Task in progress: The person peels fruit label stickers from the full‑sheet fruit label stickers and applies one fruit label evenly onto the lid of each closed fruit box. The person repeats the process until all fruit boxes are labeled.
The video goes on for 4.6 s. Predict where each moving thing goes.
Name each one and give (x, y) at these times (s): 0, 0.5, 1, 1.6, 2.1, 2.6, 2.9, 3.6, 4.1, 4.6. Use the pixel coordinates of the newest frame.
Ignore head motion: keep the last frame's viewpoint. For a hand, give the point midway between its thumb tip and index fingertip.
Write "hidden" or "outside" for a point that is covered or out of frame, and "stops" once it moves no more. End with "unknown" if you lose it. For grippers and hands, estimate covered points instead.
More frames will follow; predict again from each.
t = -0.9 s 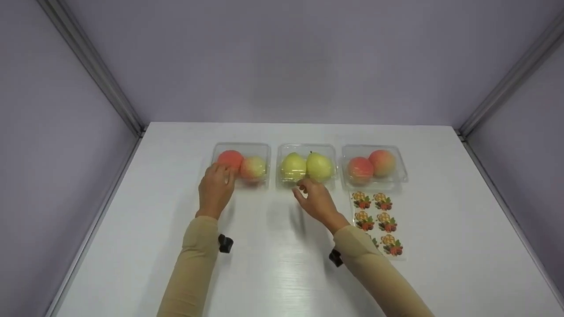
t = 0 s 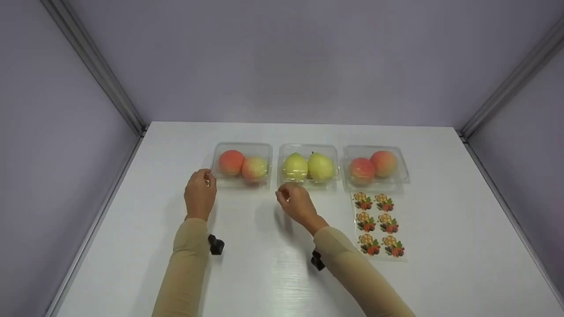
clear plastic box with two peaches: (242, 165) (242, 165) (242, 165) (242, 166) (244, 171) (245, 175) (244, 177) (242, 181) (241, 184) (241, 188)
left hand: (213, 172) (208, 173) (213, 172) (213, 175) (214, 179) (215, 184) (215, 186) (213, 190) (211, 193) (209, 197)
right hand: (279, 191) (280, 192) (280, 193) (280, 193) (275, 196) (271, 191) (271, 191) (270, 196) (269, 199) (269, 206)

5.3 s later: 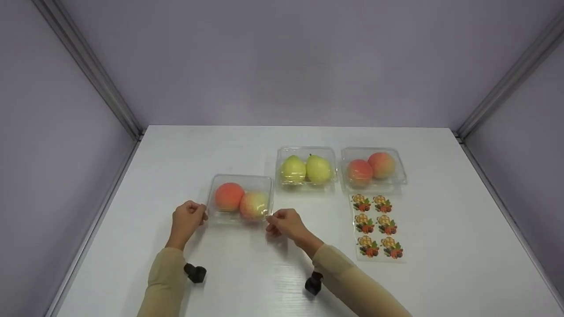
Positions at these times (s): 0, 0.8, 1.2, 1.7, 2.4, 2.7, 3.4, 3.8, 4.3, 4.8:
clear plastic box with two peaches: (241, 199) (242, 203) (243, 203) (246, 206) (254, 210) (260, 211) (270, 212) (275, 212) (283, 212) (291, 212)
left hand: (206, 207) (210, 202) (211, 199) (214, 202) (221, 207) (227, 208) (237, 211) (243, 211) (251, 212) (259, 212)
right hand: (268, 219) (273, 215) (273, 215) (278, 217) (287, 219) (292, 218) (304, 217) (309, 217) (317, 218) (325, 218)

